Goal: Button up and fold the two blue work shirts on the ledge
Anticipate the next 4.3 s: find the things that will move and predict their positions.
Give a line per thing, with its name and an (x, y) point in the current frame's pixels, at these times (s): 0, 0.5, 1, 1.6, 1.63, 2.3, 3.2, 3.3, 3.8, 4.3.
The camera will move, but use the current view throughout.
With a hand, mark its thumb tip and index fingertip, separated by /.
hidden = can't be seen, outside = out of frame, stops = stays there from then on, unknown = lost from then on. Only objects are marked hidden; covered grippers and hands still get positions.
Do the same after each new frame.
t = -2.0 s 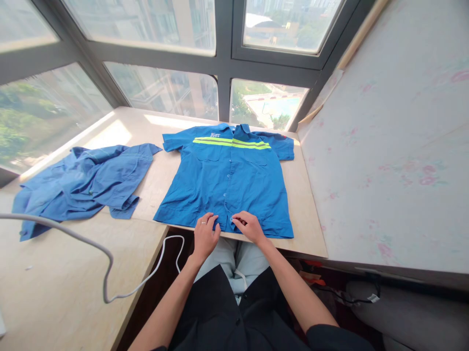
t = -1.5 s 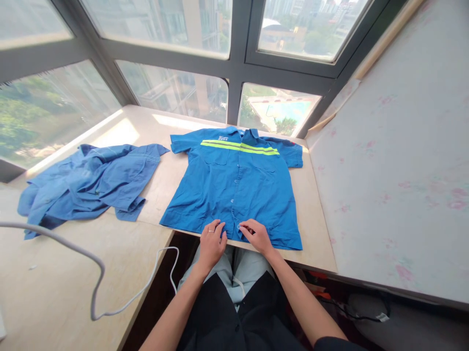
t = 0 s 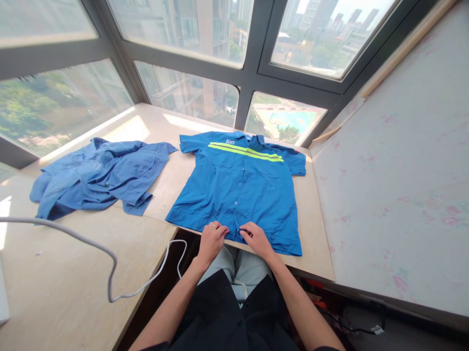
left hand: (227, 230)/(228, 232) (231, 238)/(228, 226) (229, 233)/(229, 230) (226, 228)/(227, 223) (226, 227)/(226, 223) (229, 230)/(220, 223) (231, 229)/(225, 220) stops
right hand: (241, 231)/(237, 230) (235, 228)/(232, 229) (236, 228)/(233, 228) (242, 226)/(239, 224) (242, 226)/(240, 224) (237, 228)/(232, 223) (234, 224)/(230, 223) stops

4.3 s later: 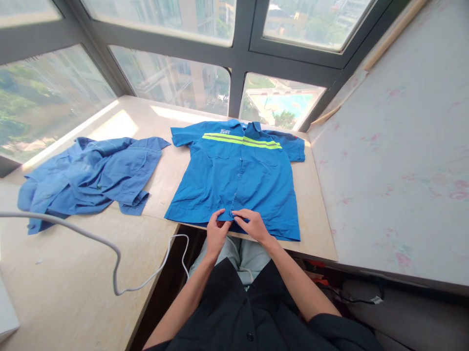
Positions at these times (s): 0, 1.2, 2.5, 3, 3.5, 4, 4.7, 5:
left hand: (231, 220)/(224, 210) (233, 217)/(225, 205) (235, 217)/(232, 203) (235, 216)/(228, 206) (235, 217)/(226, 206) stops

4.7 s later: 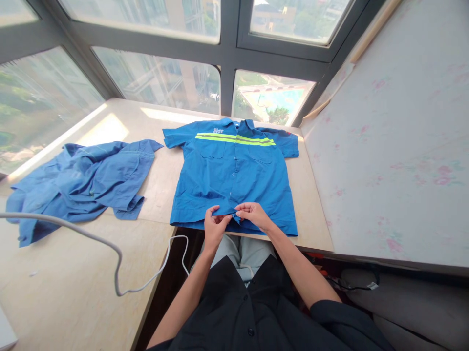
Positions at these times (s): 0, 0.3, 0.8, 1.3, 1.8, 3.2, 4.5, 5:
left hand: (232, 215)/(219, 207) (231, 217)/(222, 208) (231, 217)/(220, 210) (216, 217)/(217, 218) (206, 218)/(204, 220) unknown
right hand: (236, 214)/(235, 210) (236, 214)/(236, 210) (234, 215)/(233, 211) (233, 224)/(231, 217) (248, 221)/(247, 206) (260, 221)/(257, 210) (234, 207)/(231, 193) (240, 200)/(234, 202)

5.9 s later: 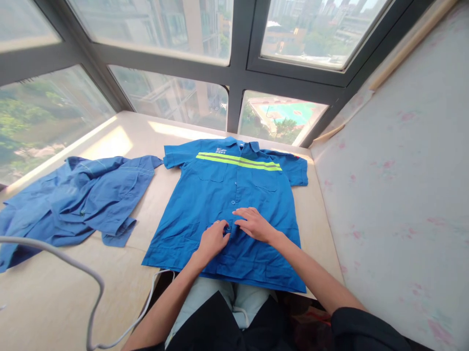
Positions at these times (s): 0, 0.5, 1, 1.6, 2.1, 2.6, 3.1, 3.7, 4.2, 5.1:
left hand: (227, 232)/(228, 228) (234, 228)/(233, 228) (238, 233)/(234, 226) (228, 235)/(226, 226) (229, 229)/(229, 229) (235, 228)/(231, 226) (228, 228)/(228, 233) (227, 233)/(228, 237) (223, 234)/(225, 234) (226, 229)/(228, 231)
right hand: (241, 225)/(232, 224) (240, 228)/(231, 225) (240, 231)/(227, 224) (240, 221)/(232, 220) (235, 225)/(234, 226) (242, 229)/(238, 231) (239, 228)/(238, 228) (236, 230)/(230, 228) (235, 217)/(232, 217) (234, 230)/(233, 233)

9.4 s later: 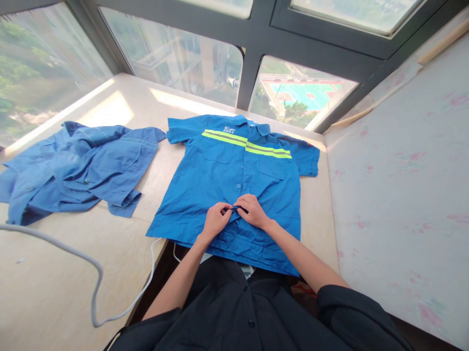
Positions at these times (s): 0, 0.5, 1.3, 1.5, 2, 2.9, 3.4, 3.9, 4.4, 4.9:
left hand: (230, 210)/(233, 209) (233, 206)/(233, 209) (234, 205)/(232, 209) (236, 205)/(233, 207) (233, 204)/(231, 206) (238, 209)/(237, 195) (235, 206)/(233, 193) (236, 188)/(237, 185) (234, 185)/(237, 187) (239, 182)/(237, 183)
right hand: (238, 208)/(233, 206) (235, 209)/(237, 210) (234, 210)/(235, 212) (235, 211)/(235, 211) (236, 210)/(234, 211) (250, 191)/(236, 189) (258, 184)/(253, 189) (246, 181)/(238, 180) (244, 179)/(240, 182) (243, 183)/(243, 186)

